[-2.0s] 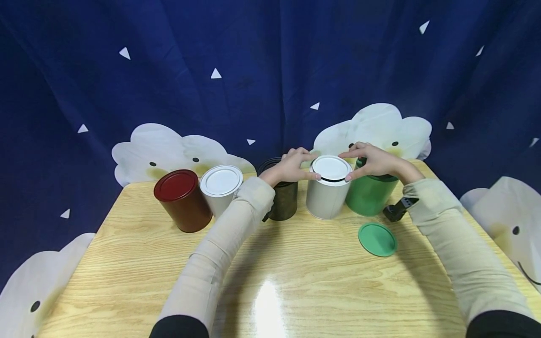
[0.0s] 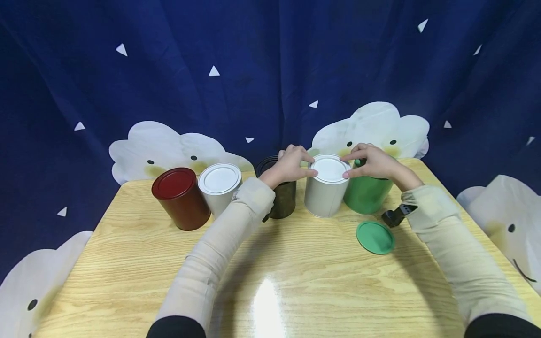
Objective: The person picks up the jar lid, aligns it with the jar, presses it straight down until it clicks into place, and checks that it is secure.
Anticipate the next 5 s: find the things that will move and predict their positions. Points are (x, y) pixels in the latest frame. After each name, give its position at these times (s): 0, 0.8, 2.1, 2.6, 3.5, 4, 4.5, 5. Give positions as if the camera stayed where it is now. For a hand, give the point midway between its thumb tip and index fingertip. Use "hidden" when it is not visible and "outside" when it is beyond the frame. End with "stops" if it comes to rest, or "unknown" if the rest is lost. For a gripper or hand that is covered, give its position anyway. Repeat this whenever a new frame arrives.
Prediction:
left hand: (318, 168) (319, 168) (326, 190) (336, 203) (354, 218) (358, 224) (357, 224) (359, 229)
right hand: (345, 168) (347, 167) (369, 192) (375, 205) (380, 221) (381, 228) (381, 232) (381, 233)

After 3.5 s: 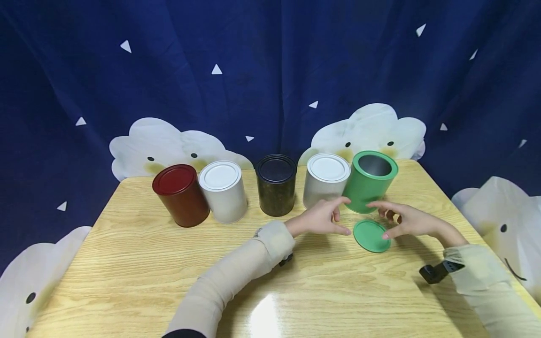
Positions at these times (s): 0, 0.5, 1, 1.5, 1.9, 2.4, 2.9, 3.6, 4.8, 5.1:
green round jar lid: (372, 236) (372, 236) (372, 236) (372, 236) (372, 236) (370, 235) (369, 235) (369, 233) (376, 228) (377, 226)
left hand: (352, 216) (356, 222) (354, 222) (356, 228) (357, 232) (359, 233) (360, 233) (361, 229) (365, 223) (366, 221)
right hand: (377, 220) (378, 227) (378, 231) (378, 232) (378, 234) (376, 234) (375, 234) (377, 233) (384, 226) (385, 224)

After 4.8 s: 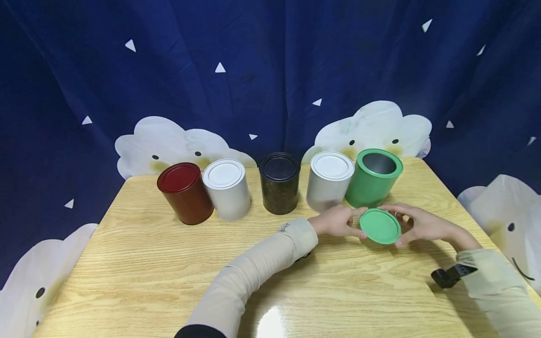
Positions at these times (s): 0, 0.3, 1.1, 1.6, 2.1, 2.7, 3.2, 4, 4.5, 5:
green round jar lid: (380, 226) (382, 224) (385, 219) (386, 215) (389, 205) (391, 195) (391, 183) (390, 166) (386, 160) (386, 153)
left hand: (369, 222) (370, 220) (372, 215) (373, 210) (375, 200) (381, 194) (379, 181) (379, 165) (374, 158) (374, 152)
right hand: (388, 225) (390, 223) (393, 218) (394, 214) (397, 205) (401, 195) (401, 183) (399, 167) (395, 160) (395, 152)

